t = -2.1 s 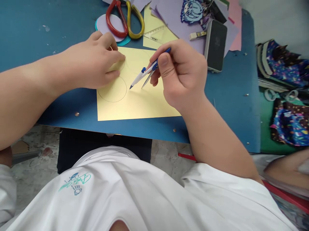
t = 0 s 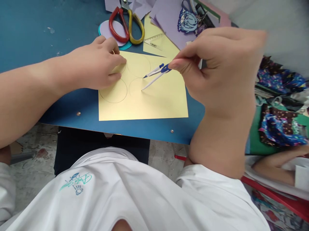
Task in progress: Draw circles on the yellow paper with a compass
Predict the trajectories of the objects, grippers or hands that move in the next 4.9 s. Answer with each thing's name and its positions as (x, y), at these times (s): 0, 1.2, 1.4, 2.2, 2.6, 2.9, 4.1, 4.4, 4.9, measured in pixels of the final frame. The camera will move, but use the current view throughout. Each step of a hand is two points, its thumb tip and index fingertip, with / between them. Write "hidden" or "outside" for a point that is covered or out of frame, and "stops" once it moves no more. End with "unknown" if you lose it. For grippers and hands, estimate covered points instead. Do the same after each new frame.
blue and white drawing compass: (159, 71) (146, 69) (144, 73) (141, 73) (146, 72) (147, 71) (150, 69) stops
left hand: (119, 74)/(121, 65) (121, 75)/(123, 64) (121, 73)/(123, 64) (120, 74)/(122, 64) (121, 76)/(124, 63) (122, 75)/(124, 62) (123, 75)/(124, 61) (134, 77)/(126, 61) (122, 75)/(124, 61)
right hand: (170, 61)/(175, 71) (145, 42)/(171, 60) (151, 54)/(169, 68) (150, 48)/(164, 64) (156, 47)/(175, 64) (150, 48)/(171, 65) (156, 44)/(174, 62) stops

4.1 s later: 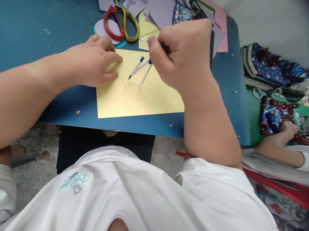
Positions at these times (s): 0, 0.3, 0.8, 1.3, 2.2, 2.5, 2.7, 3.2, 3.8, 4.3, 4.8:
blue and white drawing compass: (144, 65) (145, 65) (144, 65) (145, 65) (143, 68) (143, 69) (146, 69) (146, 73) (149, 70) (141, 68) (155, 75)
left hand: (119, 73)/(120, 60) (130, 73)/(122, 60) (118, 73)/(120, 60) stops
right hand: (150, 40)/(167, 56) (150, 40)/(168, 56) (149, 40)/(168, 57) (150, 40)/(169, 57) (146, 43)/(170, 62) (151, 43)/(168, 59) (151, 46)/(161, 59) (150, 56)/(154, 57) (150, 48)/(141, 53) (145, 45)/(146, 56) (153, 54)/(182, 60)

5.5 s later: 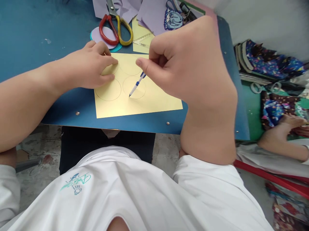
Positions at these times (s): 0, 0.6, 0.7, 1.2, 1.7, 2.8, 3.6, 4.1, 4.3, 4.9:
blue and white drawing compass: (140, 80) (152, 75) (151, 70) (142, 65) (136, 72) (139, 80) (145, 70) (147, 76) (143, 73) (145, 62)
right hand: (143, 59)/(165, 68) (145, 61)/(172, 63) (147, 54)/(159, 59) (134, 39)/(134, 47) (136, 62)/(135, 66) (127, 69)/(135, 69) (141, 59)/(157, 63) (136, 63)/(160, 62) (132, 62)/(147, 62) (154, 52)/(147, 55)

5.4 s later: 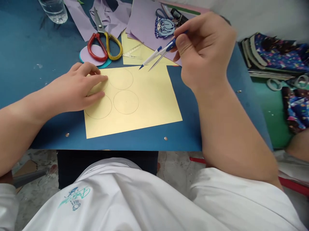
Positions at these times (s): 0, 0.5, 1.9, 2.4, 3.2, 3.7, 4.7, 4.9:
blue and white drawing compass: (159, 53) (156, 44) (148, 54) (147, 54) (146, 54) (146, 55) (153, 51) (151, 51)
right hand: (180, 38)/(167, 39) (164, 25)/(153, 34) (151, 36)/(146, 47) (156, 42)/(145, 48) (154, 41)/(144, 44) (154, 41)/(144, 45) (155, 39)/(157, 46) (156, 42)/(153, 48)

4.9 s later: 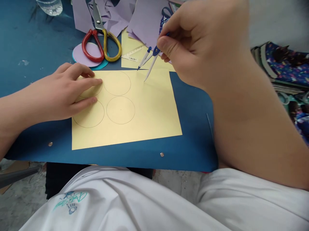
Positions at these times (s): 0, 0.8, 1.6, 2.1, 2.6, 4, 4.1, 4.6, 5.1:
blue and white drawing compass: (153, 55) (154, 61) (159, 56) (160, 55) (160, 55) (159, 55) (158, 56) (150, 64) (150, 63)
right hand: (158, 46)/(155, 52) (168, 54)/(157, 55) (162, 42)/(161, 47) (162, 38)/(160, 45) (165, 40)/(165, 44) (161, 42)/(159, 48) (162, 44)/(159, 49) (157, 53)/(150, 54) (159, 51)/(149, 51)

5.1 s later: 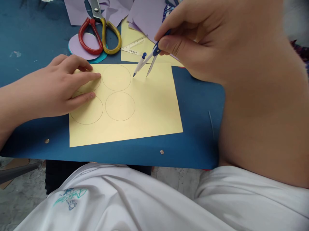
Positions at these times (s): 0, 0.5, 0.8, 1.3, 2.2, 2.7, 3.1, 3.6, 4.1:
blue and white drawing compass: (151, 56) (151, 56) (153, 54) (151, 54) (166, 68) (152, 69) (154, 60) (155, 51) (155, 72)
right hand: (161, 42)/(151, 42) (161, 38)/(151, 42) (158, 38)/(146, 46) (158, 37)/(149, 44) (176, 57)/(209, 56) (155, 50)/(169, 50) unknown

